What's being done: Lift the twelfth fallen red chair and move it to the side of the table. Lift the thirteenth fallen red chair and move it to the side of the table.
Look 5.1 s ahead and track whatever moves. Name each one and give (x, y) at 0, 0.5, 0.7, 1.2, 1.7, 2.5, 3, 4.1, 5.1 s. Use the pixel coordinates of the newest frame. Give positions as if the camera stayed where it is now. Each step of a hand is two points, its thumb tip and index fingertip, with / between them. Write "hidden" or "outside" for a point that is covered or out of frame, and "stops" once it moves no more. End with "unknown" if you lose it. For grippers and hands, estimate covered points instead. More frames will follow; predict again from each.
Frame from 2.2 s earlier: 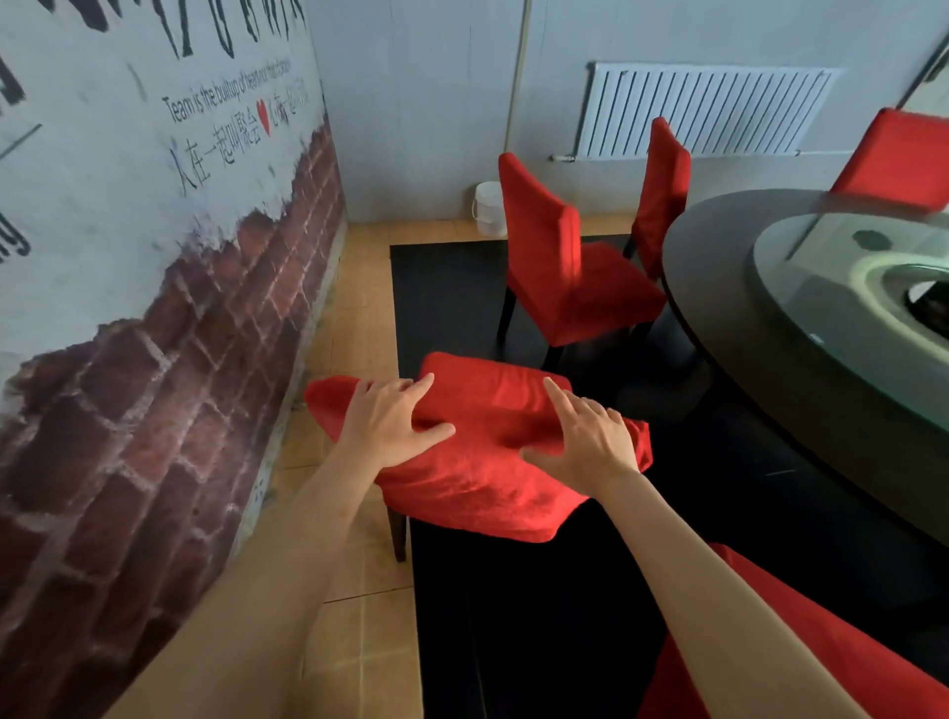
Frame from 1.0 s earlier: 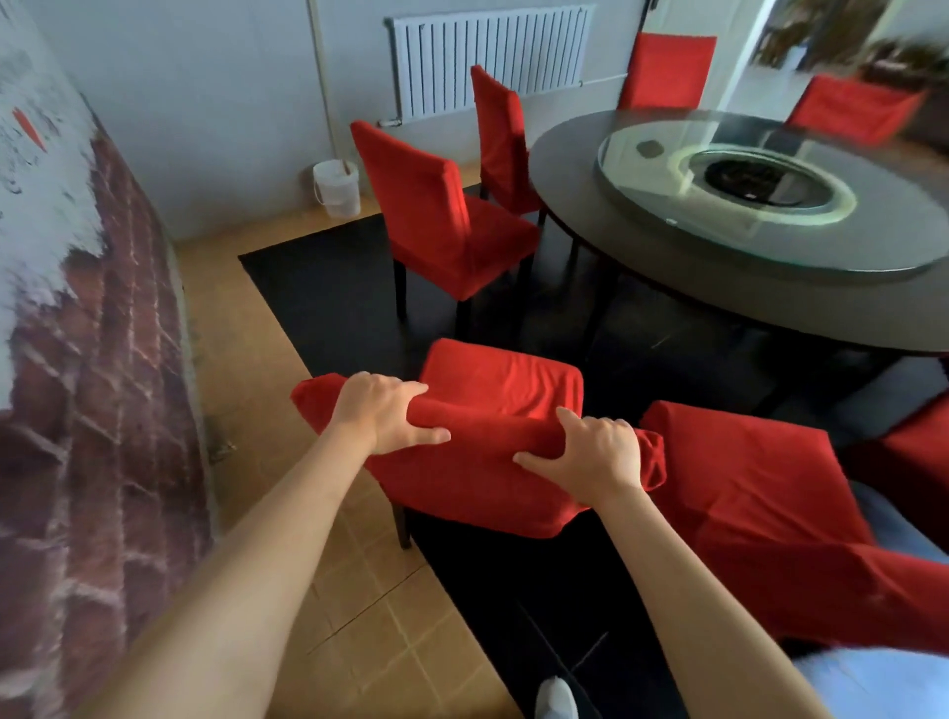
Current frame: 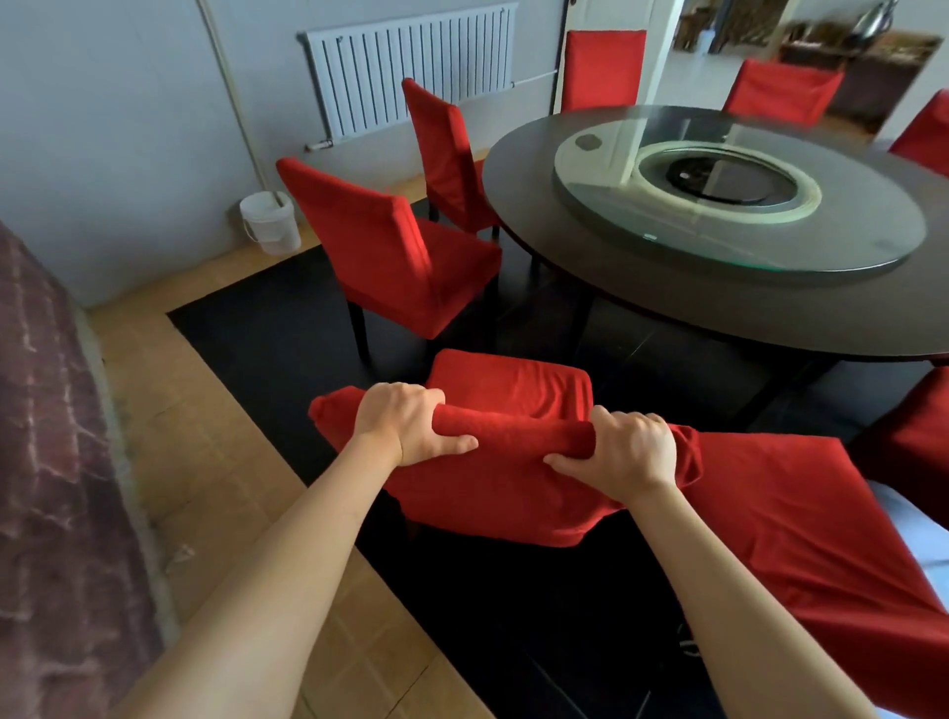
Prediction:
red fabric-covered chair: (501, 448) (489, 409) (483, 403) (497, 432) (495, 435) (502, 410) (499, 407) (490, 413) (490, 413)
red fabric-covered chair: (389, 255) (389, 255) (389, 255) (389, 255) (389, 255) (389, 255) (389, 255) (389, 255) (407, 265)
left hand: (479, 438)/(440, 404) (448, 353)/(420, 335) (428, 343)/(411, 327) (389, 371)/(387, 342) (375, 360)/(378, 330) (397, 322)/(397, 298) (399, 318)/(398, 294) (273, 222)/(266, 192) (327, 181)/(332, 163)
right hand: (545, 458)/(604, 442) (499, 375)/(553, 373) (480, 367)/(534, 369) (426, 405)/(491, 421) (403, 398)/(466, 418) (418, 353)/(475, 375) (423, 348)/(477, 369) (337, 220)/(383, 210) (344, 192)/(378, 179)

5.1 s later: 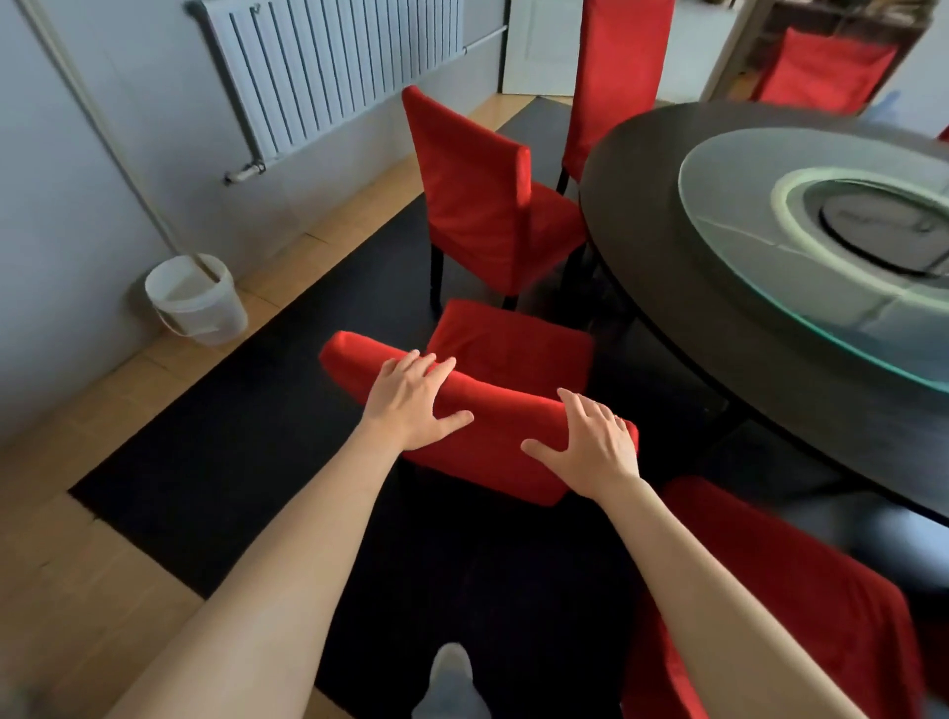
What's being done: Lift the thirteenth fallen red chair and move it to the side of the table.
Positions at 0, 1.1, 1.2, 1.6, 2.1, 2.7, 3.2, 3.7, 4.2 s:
red fabric-covered chair: (489, 400) (472, 430) (468, 437) (461, 435) (485, 378) (498, 335) (481, 328) (461, 332) (464, 332)
left hand: (469, 410)/(448, 352) (407, 430)/(416, 384) (394, 433)/(409, 387) (377, 419)/(408, 382) (417, 338)/(441, 317) (441, 282)/(459, 272) (421, 279)/(444, 265) (391, 281)/(415, 271) (406, 279)/(429, 266)
right hand: (522, 440)/(563, 385) (436, 466)/(499, 471) (419, 476)/(484, 487) (405, 466)/(470, 489) (431, 378)/(486, 407) (447, 312)/(490, 348) (421, 301)/(464, 339) (401, 316)/(449, 349) (406, 305)/(449, 342)

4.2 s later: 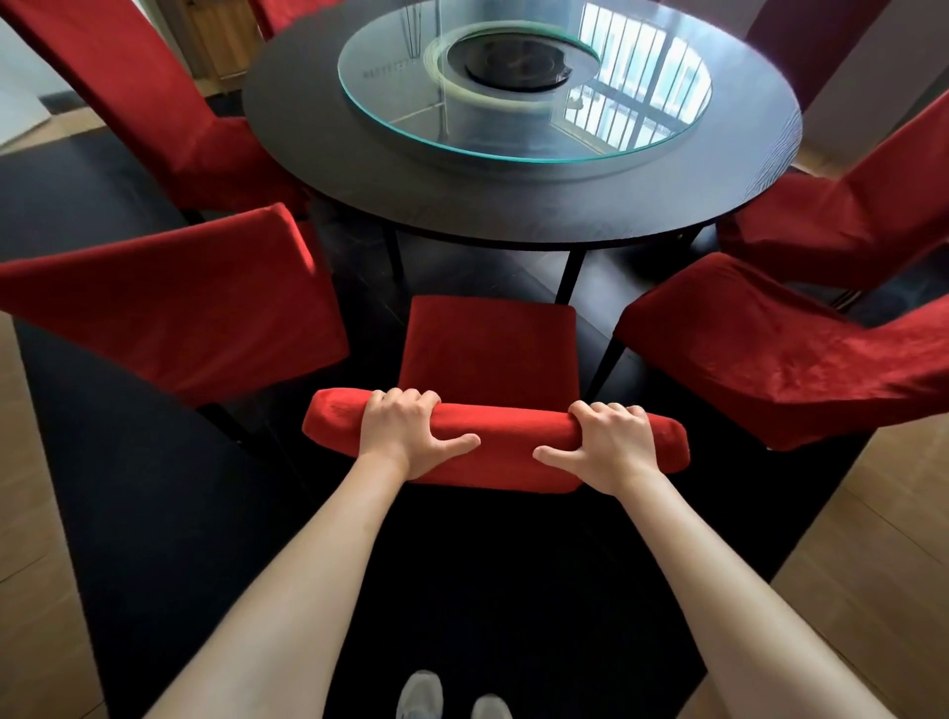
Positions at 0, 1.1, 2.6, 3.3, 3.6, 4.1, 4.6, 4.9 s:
red fabric-covered chair: (494, 411) (450, 404) stops
red fabric-covered chair: (193, 308) (193, 308) (215, 284) (207, 317) (201, 315) (205, 287) (201, 258) (195, 258)
left hand: (475, 436)/(432, 403) (87, 356)/(28, 322) (130, 260)/(118, 240) (71, 310)/(86, 279) (47, 303)/(82, 278) (60, 260)/(88, 243) (57, 214)/(98, 202) (49, 214)/(94, 201)
right hand: (535, 449)/(575, 423) (214, 356)/(241, 299) (188, 260)/(223, 226) (104, 319)/(191, 295) (90, 319)/(182, 296) (92, 277)/(183, 255) (83, 233)/(172, 224) (74, 234)/(157, 237)

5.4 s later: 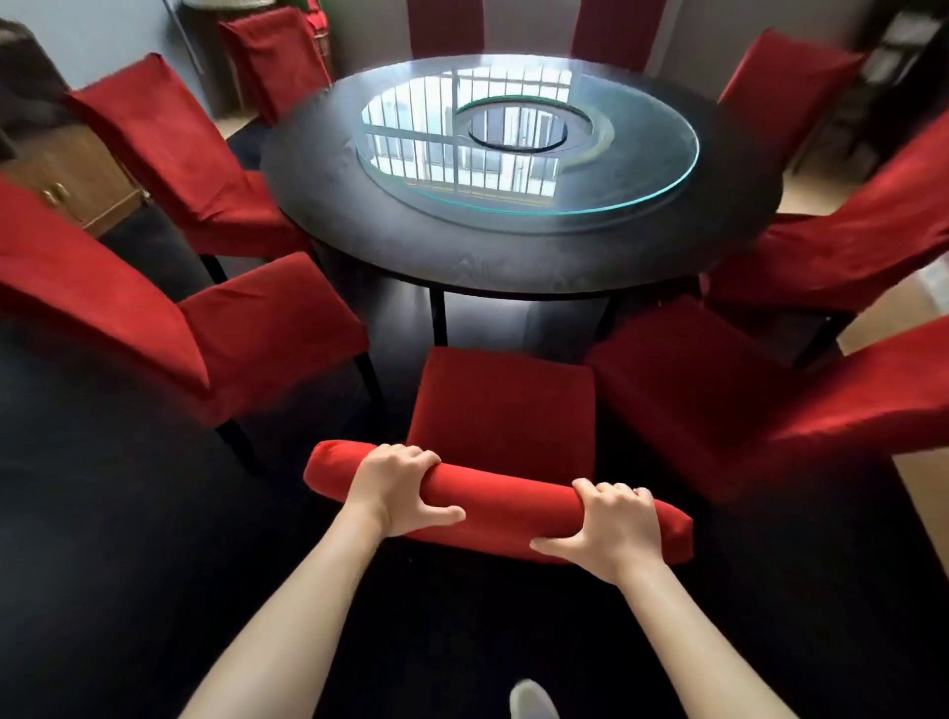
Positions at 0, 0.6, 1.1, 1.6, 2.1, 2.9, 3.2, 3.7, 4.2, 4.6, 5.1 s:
red fabric-covered chair: (500, 467) (504, 469) (489, 489) (473, 475) (457, 446) (453, 454) (457, 454) (457, 458) (459, 457) (459, 455) (416, 443)
left hand: (463, 509)/(436, 459) (445, 486)/(412, 462) (445, 535)/(405, 510) (404, 506)/(374, 488) (371, 442)/(353, 423) (369, 461)/(348, 443) (379, 454)/(351, 445) (375, 459)/(350, 449) (375, 457)/(350, 449) (331, 446)/(307, 420) (68, 408)/(38, 385)
right hand: (532, 538)/(575, 492) (531, 539)/(576, 499) (545, 574)/(582, 516) (501, 553)/(551, 512) (453, 492)/(508, 461) (454, 511)/(511, 478) (466, 502)/(518, 466) (461, 511)/(516, 479) (464, 510)/(517, 476) (447, 488)/(483, 438) (201, 419)/(234, 362)

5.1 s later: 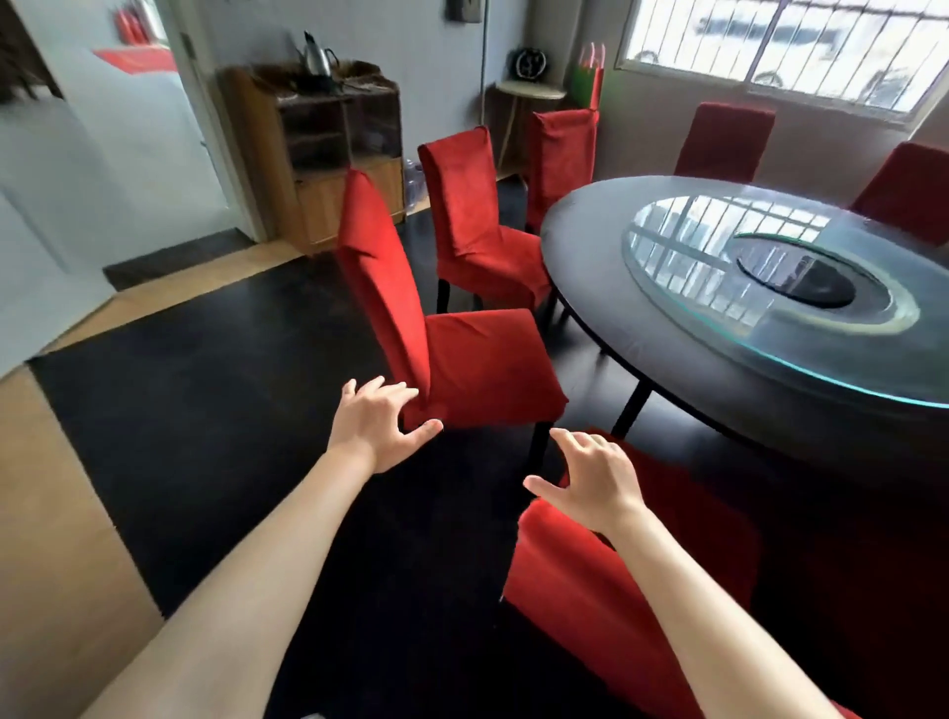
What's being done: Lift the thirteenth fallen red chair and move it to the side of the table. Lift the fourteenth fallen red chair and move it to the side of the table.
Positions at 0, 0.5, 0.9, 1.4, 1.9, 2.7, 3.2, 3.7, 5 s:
left hand: (437, 419)/(413, 386) (251, 315)/(238, 295) (264, 256)/(253, 243) (285, 195)/(279, 185) (309, 183)/(317, 172) (363, 199)/(388, 191) (362, 201)/(390, 205) (359, 203)/(381, 209) (352, 202)/(375, 209)
right hand: (525, 475)/(552, 431) (337, 346)/(372, 304) (318, 264)/(348, 227) (316, 212)/(345, 180) (318, 209)/(357, 192) (353, 220)/(393, 220) (355, 223)/(377, 241) (350, 224)/(377, 247) (344, 225)/(356, 245)

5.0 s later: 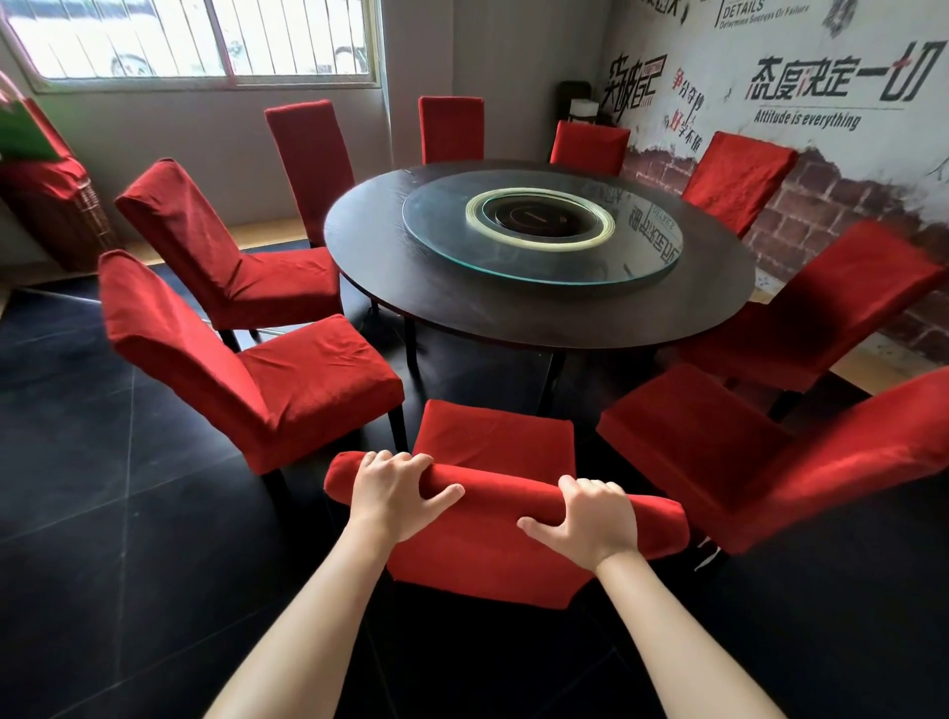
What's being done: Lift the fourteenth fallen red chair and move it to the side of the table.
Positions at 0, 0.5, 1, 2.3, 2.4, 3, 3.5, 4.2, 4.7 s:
left hand: (460, 485)/(428, 461) (434, 465)/(414, 439) (273, 432)/(235, 387) (77, 301)/(77, 266) (84, 288)/(85, 255) (117, 276)/(132, 255) (120, 290)/(149, 272) (126, 297)/(160, 282) (120, 293)/(165, 290)
right hand: (517, 517)/(570, 512) (510, 492)/(539, 441) (351, 444)/(371, 387) (110, 317)/(154, 287) (111, 306)/(155, 279) (105, 289)/(153, 273) (100, 299)/(150, 294) (119, 319)/(169, 314) (123, 324)/(177, 321)

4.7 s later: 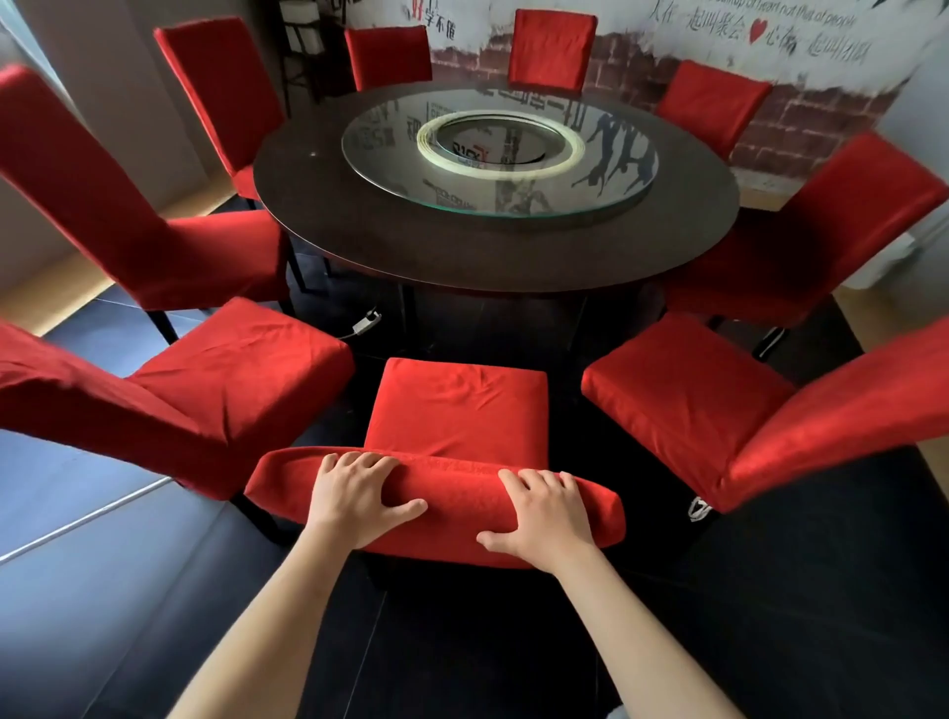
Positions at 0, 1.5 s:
left hand: (426, 499)/(397, 456) (407, 495)/(380, 453)
right hand: (477, 533)/(505, 468) (455, 527)/(492, 466)

